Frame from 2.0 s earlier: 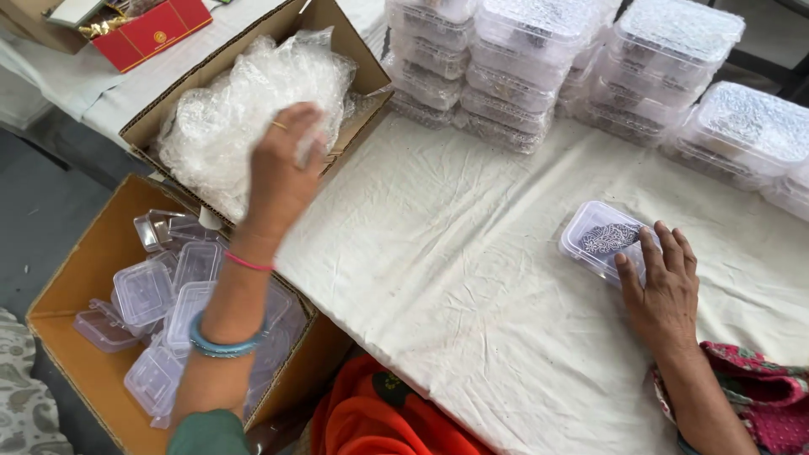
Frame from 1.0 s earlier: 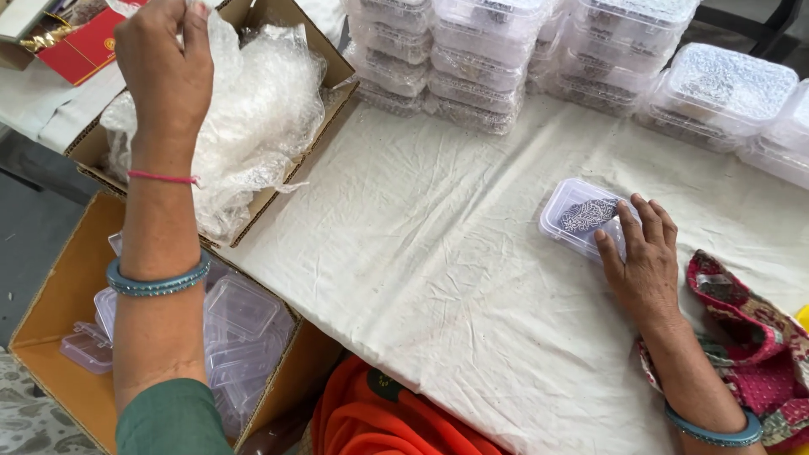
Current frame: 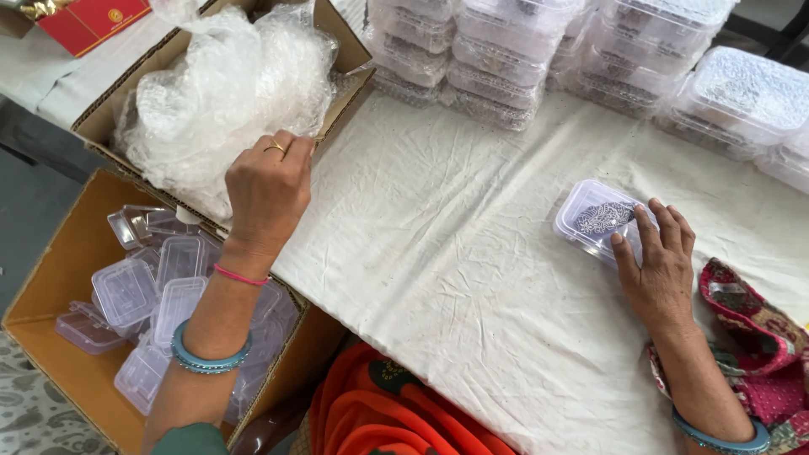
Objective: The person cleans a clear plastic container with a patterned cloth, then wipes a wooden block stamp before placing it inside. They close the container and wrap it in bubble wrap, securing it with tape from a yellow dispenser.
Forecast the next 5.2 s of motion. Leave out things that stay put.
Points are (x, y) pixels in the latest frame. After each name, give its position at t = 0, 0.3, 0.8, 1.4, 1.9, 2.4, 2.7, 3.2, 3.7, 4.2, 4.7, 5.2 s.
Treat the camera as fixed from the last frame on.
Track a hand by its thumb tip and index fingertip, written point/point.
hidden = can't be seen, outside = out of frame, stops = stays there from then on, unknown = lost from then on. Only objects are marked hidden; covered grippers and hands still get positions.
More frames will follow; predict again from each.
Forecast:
sheet of bubble wrap: hidden hidden (278, 144) (295, 147) (402, 169) (490, 279) (498, 304) (527, 296) (498, 297) (499, 298) (525, 308) (548, 303)
left hand: (307, 148)/(305, 147) (266, 138)/(275, 123) (282, 129)/(283, 90) (274, 78)/(261, 86) (284, 80)/(267, 89) (281, 111)/(250, 84) (434, 237)/(434, 175) (463, 266)/(497, 230) (478, 242)/(490, 232) (503, 231)/(488, 238) (560, 277)/(562, 263) (508, 253)/(520, 249)
right hand: (613, 238)/(638, 211) (611, 237)/(636, 204) (291, 179)/(301, 118) (370, 205)/(372, 200) (517, 202)/(508, 209) (650, 275)/(638, 261) (642, 285)/(636, 279) (680, 282)/(678, 274) (534, 323)/(559, 297) (575, 313)/(607, 280) (600, 315)/(604, 294) (798, 305)/(805, 279)

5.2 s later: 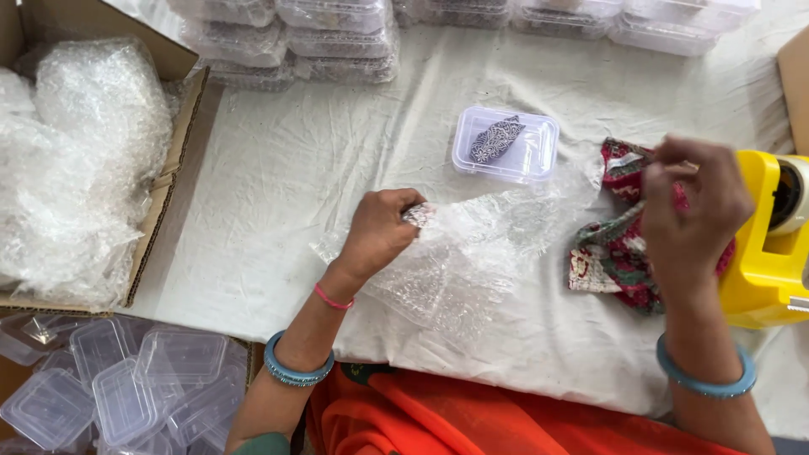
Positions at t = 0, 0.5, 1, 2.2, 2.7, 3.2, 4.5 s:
sheet of bubble wrap: (468, 253) (483, 264) (487, 286) (491, 287) (472, 242) (476, 195) (506, 207)
left hand: (418, 218)/(429, 210) (438, 224)/(430, 217) (437, 224)/(433, 236) (474, 221)/(467, 215) (443, 132)/(440, 133) (437, 125)/(434, 78) (458, 204)/(469, 188)
right hand: (663, 172)/(661, 148) (529, 205)/(520, 188) (542, 209)/(539, 220) (537, 206)/(545, 214) (577, 184)/(574, 189) (578, 116)/(588, 155) (557, 143)/(576, 129)

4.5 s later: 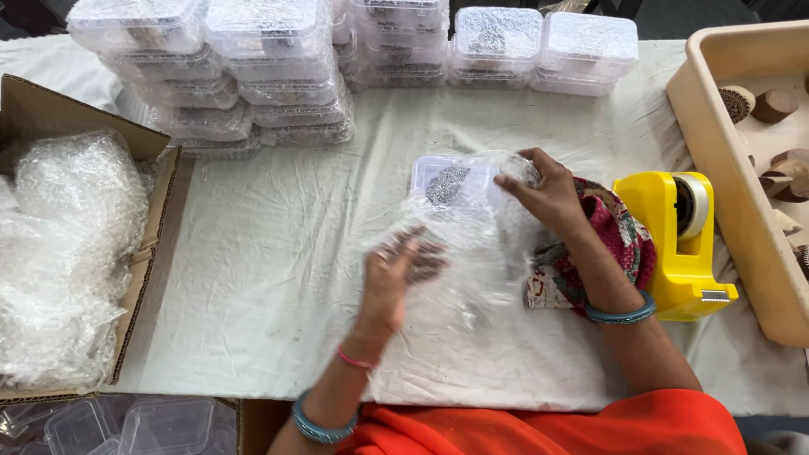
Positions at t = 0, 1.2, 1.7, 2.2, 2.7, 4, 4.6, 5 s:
clear plastic container with block stamp: (455, 186) (455, 186) (455, 186) (453, 183) (456, 189) (459, 197) (472, 256) (474, 259)
sheet of bubble wrap: (461, 240) (455, 189) (447, 197) (444, 195) (450, 194) (453, 212) (442, 263) (441, 272)
left hand: (417, 242)/(425, 226) (380, 141)/(373, 135) (394, 153)/(379, 144) (464, 191)/(463, 144) (450, 229)/(430, 152) (383, 146)/(386, 150) (380, 213)/(375, 190) (396, 249)/(373, 212)
right hand: (497, 177)/(513, 162) (550, 139)/(559, 160) (476, 177)/(477, 145) (449, 210)/(462, 158) (469, 236)/(485, 153) (520, 154)/(518, 173) (504, 267)/(503, 188) (493, 303)/(487, 229)

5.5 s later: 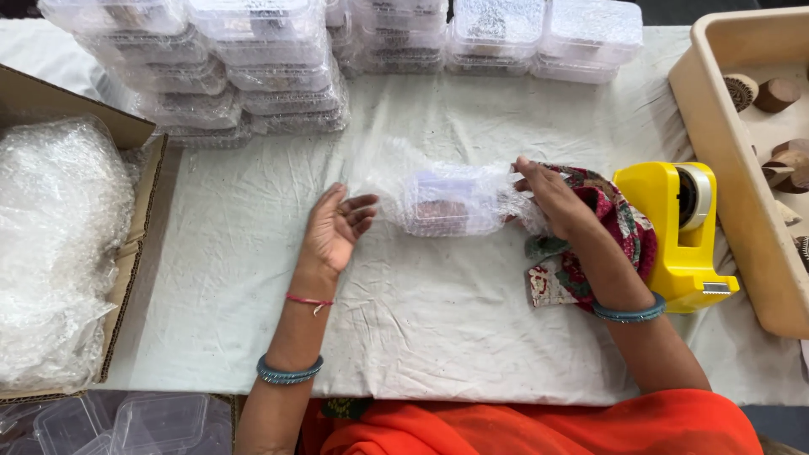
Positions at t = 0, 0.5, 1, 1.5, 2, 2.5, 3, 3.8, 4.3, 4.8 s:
clear plastic container with block stamp: (453, 200) (456, 203) (464, 197) (466, 195) (468, 196) (463, 188) (471, 191) (465, 197) stops
sheet of bubble wrap: (440, 196) (443, 197) (447, 195) (444, 192) (450, 191) (454, 189) (445, 189) (464, 193) (450, 193) (448, 190)
left hand: (341, 188)/(345, 183) (414, 212)/(374, 159) (316, 235)/(314, 231) (473, 234)/(469, 201) (473, 199)/(472, 174) (489, 139)/(483, 146) (491, 155)/(480, 150) (432, 212)/(431, 181) (384, 194)/(368, 162) (382, 196)/(381, 199)
right hand: (523, 162)/(523, 170) (487, 223)/(511, 163) (539, 192)/(540, 186) (515, 195)/(523, 191) (512, 219)/(527, 179) (547, 203)/(547, 193) (512, 173)/(524, 156) (573, 162)/(565, 140) (436, 209)/(438, 176) (436, 219)/(440, 181)

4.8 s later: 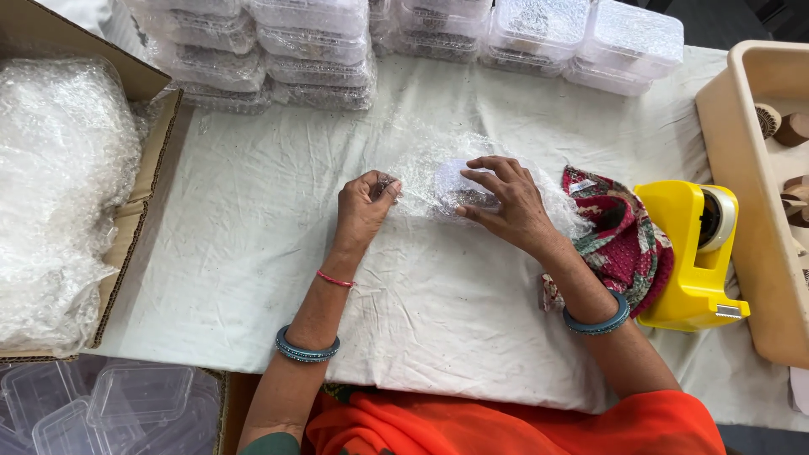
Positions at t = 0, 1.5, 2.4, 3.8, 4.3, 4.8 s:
left hand: (401, 184)/(400, 187) (460, 219)/(457, 210) (451, 192)/(447, 170) (458, 146)/(459, 147) (460, 153)/(454, 154) (467, 160)/(445, 162)
right hand: (456, 214)/(463, 176) (477, 196)/(473, 180) (476, 202)/(470, 190) (486, 140)/(499, 146) (479, 159)/(483, 155) (469, 164)/(496, 168)

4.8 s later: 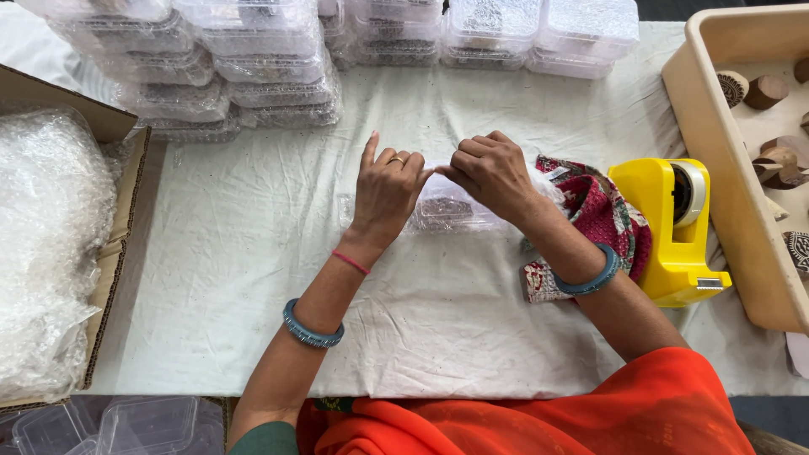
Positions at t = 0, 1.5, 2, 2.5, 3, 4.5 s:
clear plastic container with block stamp: (455, 200) (452, 192) (438, 167) stops
sheet of bubble wrap: (453, 200) (446, 193) (439, 169) stops
left hand: (434, 168)/(412, 172) (457, 235)/(449, 179) (444, 199)/(434, 153) (439, 197)/(432, 156) (422, 184)/(432, 156) (434, 196)/(433, 161)
right hand: (437, 171)/(464, 172) (542, 170)/(530, 155) (542, 185)/(544, 169) (449, 200)/(449, 155) (452, 195)/(453, 162) (456, 192)/(456, 170)

